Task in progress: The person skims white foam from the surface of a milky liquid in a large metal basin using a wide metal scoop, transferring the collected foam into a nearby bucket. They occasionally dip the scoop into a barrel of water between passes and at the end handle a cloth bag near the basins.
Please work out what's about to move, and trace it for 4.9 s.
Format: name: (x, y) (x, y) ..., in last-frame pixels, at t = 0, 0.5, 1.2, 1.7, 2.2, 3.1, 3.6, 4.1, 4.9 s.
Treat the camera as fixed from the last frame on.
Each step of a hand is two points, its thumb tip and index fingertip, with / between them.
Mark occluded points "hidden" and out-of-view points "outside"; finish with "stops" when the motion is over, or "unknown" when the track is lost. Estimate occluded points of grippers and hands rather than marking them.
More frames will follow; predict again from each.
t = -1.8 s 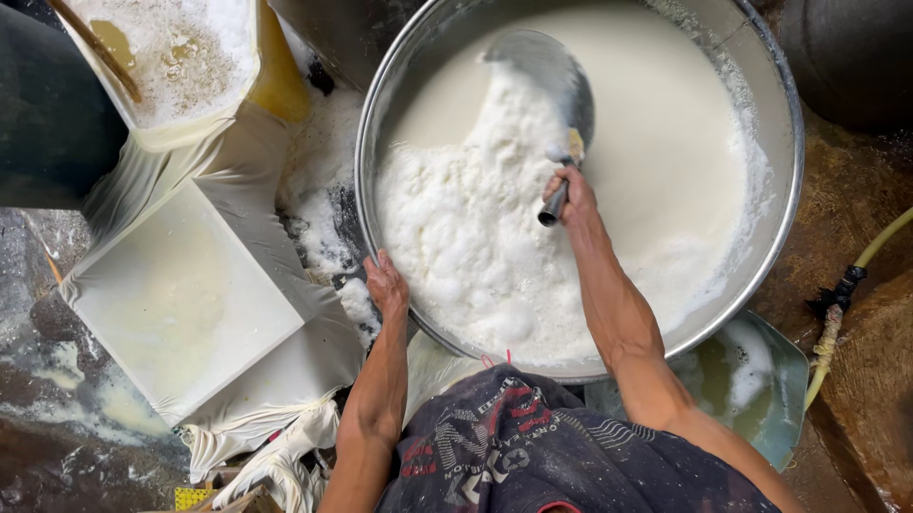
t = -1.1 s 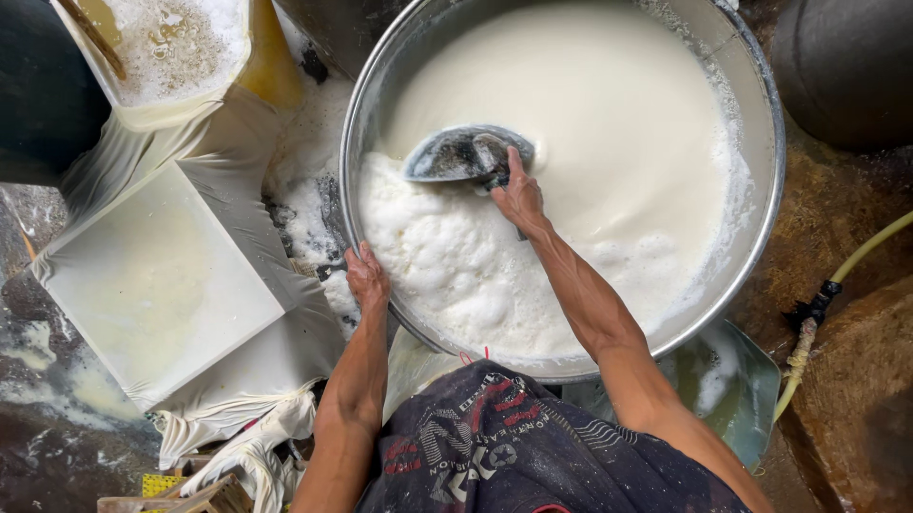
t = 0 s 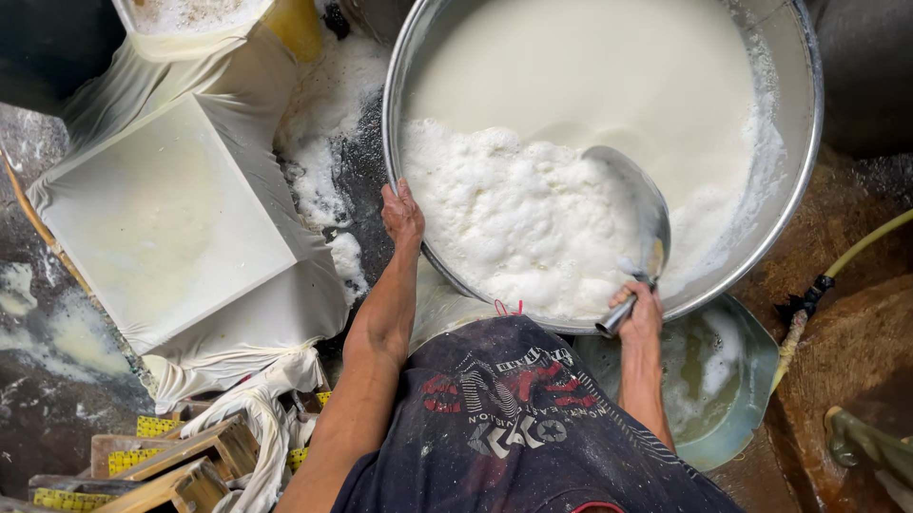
wide metal scoop: (631, 225) (582, 104) (511, 124) (609, 174) (658, 225) (554, 42) (515, 111) (606, 151) (609, 246)
right hand: (629, 280)/(637, 277) (579, 168)/(584, 178) (538, 160)/(561, 121) (626, 213)/(659, 178) (666, 283)/(684, 266) (572, 100)/(581, 85) (543, 139)/(557, 88) (619, 181)/(648, 140) (603, 267)/(638, 248)

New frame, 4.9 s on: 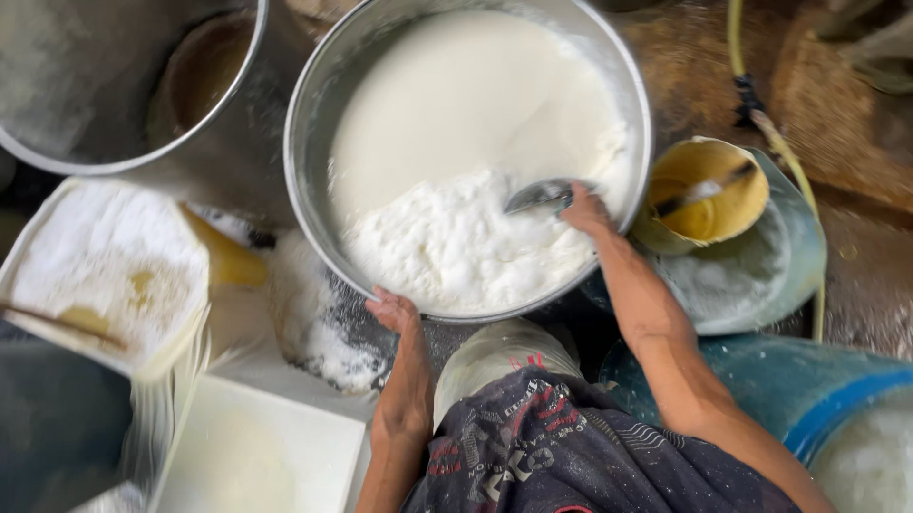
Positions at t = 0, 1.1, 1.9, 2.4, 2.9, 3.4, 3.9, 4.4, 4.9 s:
wide metal scoop: (549, 197) outside outside (911, 485) outside (700, 246) (525, 163) (670, 103) outside
left hand: (371, 279)/(375, 292) (673, 336)/(655, 315) (819, 406)/(822, 377) (761, 340)/(757, 308) (505, 270)/(480, 248) (455, 266)/(428, 248) (452, 264)/(431, 250) (451, 266)/(433, 253) (732, 307)/(744, 276)
right hand: (559, 213)/(570, 180) (848, 445)/(843, 445) (790, 489)/(784, 490) (827, 503)/outside outside (715, 341)/(710, 353) (547, 225)/(550, 229) (691, 194)/(699, 184) outside

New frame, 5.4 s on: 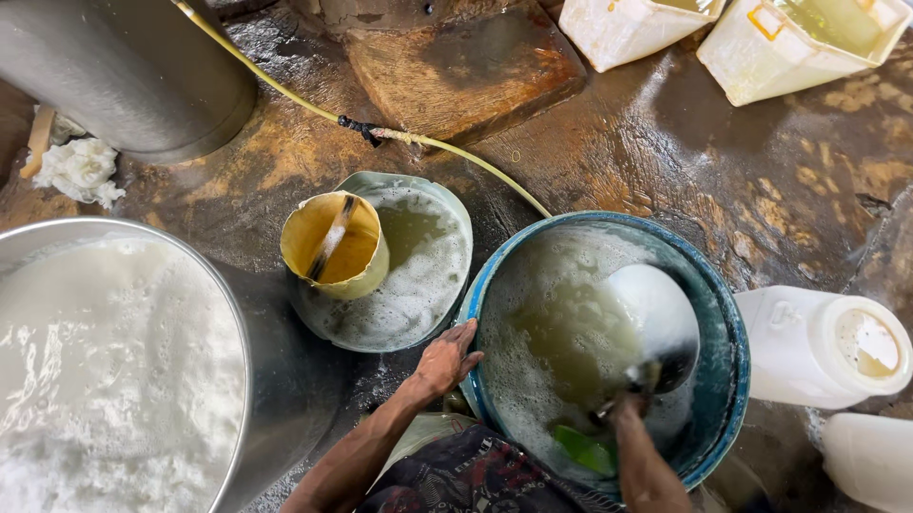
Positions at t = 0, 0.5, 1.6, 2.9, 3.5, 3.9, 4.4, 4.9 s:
wide metal scoop: (642, 331) (575, 314) (549, 323) (569, 313) (490, 272) (306, 302) (180, 357) (312, 238)
left hand: (480, 355)/(473, 319) (411, 345)/(393, 317) (242, 389)/(211, 375) (381, 341)/(364, 313) (153, 485)/(111, 496) outside outside (161, 449)/(125, 449)
right hand: (620, 367)/(621, 376) (553, 365)/(562, 373) (529, 382)/(533, 388) (554, 374)/(560, 382) (523, 343)/(521, 358) (362, 352)/(367, 364) (247, 374)/(249, 378) (329, 306)/(334, 303)

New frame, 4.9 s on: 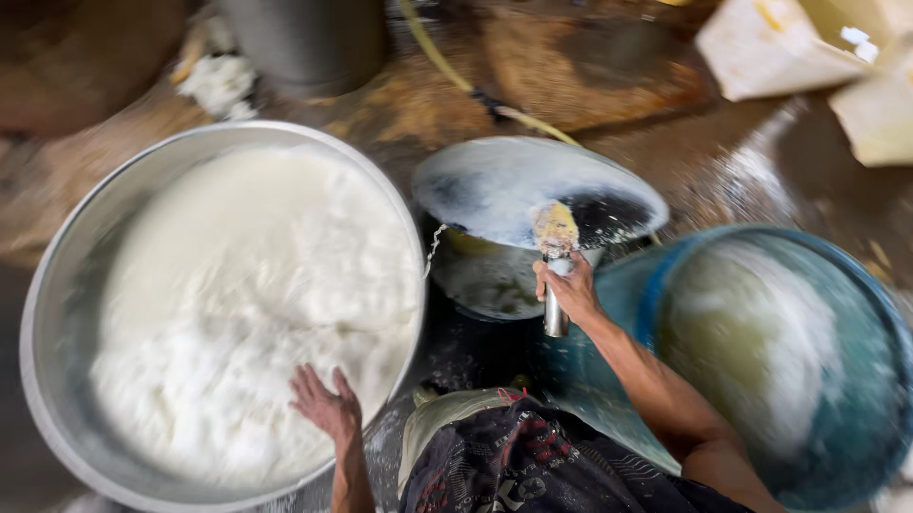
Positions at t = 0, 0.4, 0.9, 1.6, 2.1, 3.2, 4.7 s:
wide metal scoop: (542, 197) (804, 297) (771, 361) (784, 291) (569, 243) (296, 161) (260, 297)
left hand: (337, 365)/(305, 358) (595, 305)/(588, 271) (642, 337)/(635, 296) (450, 308)/(420, 290) (323, 405)/(282, 409) (313, 403)/(289, 407) (306, 426)/(278, 429)
right hand: (541, 267)/(544, 265) (748, 356)/(756, 354) (722, 387)/(720, 391) (774, 361)/(772, 374) (605, 309)/(602, 322) (364, 176)/(356, 146) (300, 278)/(264, 256)

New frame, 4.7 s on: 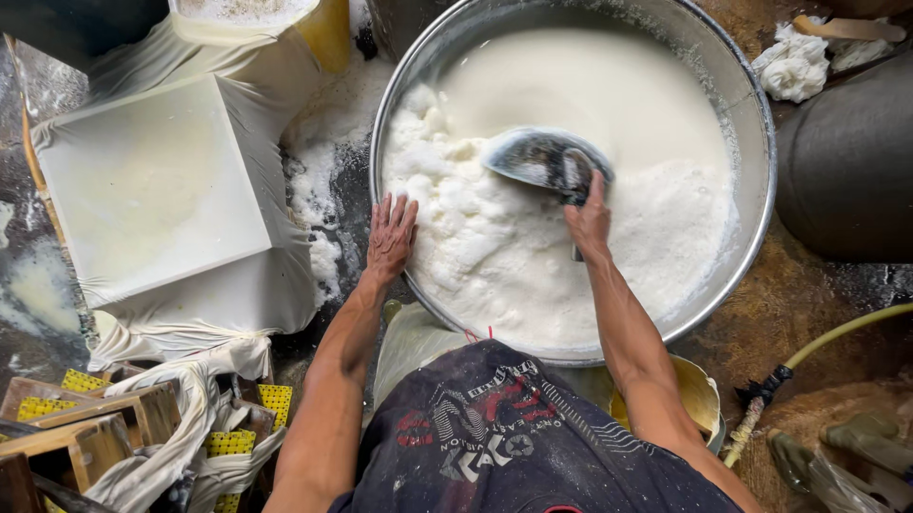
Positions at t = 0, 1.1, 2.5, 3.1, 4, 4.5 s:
wide metal scoop: (551, 165) (638, 176) (565, 200) (645, 262) (549, 81) (486, 135)
left hand: (417, 225)/(416, 198) (396, 238)/(364, 210) (405, 231)/(371, 202) (408, 236)/(372, 208) (392, 249)/(357, 219) (394, 244)/(359, 215)
right hand: (571, 207)/(598, 167) (611, 237)/(612, 245) (583, 238)/(613, 206) (623, 327)/(623, 334) (553, 129)/(557, 128) (499, 172)/(531, 138)

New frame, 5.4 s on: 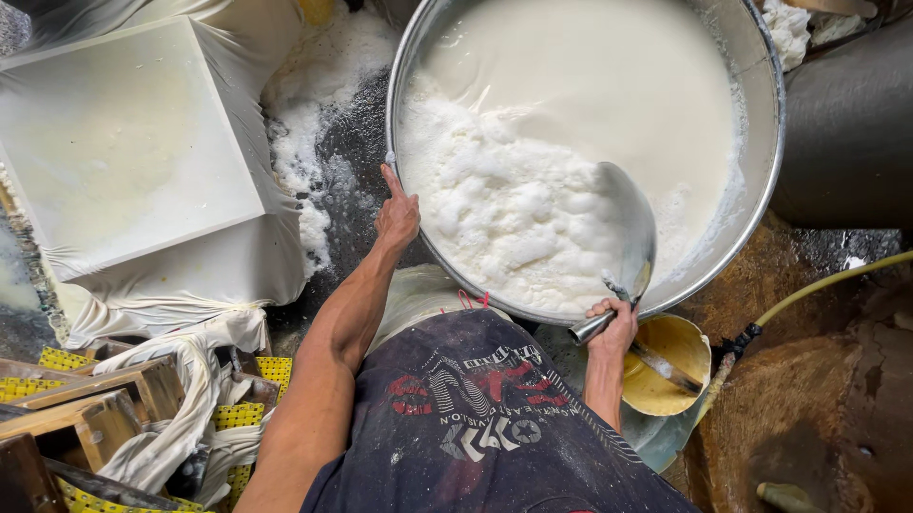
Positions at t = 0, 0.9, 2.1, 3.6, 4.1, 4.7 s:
wide metal scoop: (625, 237) (599, 49) (580, 179) (536, 40) (505, 110) (596, 194)
left hand: (415, 198)/(378, 166) (400, 206)/(362, 174) (411, 195)/(372, 164) (401, 212)/(363, 181) (402, 207)/(365, 177) (416, 199)/(377, 166)
right hand: (612, 300)/(624, 294) (587, 115)/(585, 125) (592, 223)/(622, 193) (547, 100)/(557, 77) (526, 152)/(551, 108) (603, 234)/(639, 210)

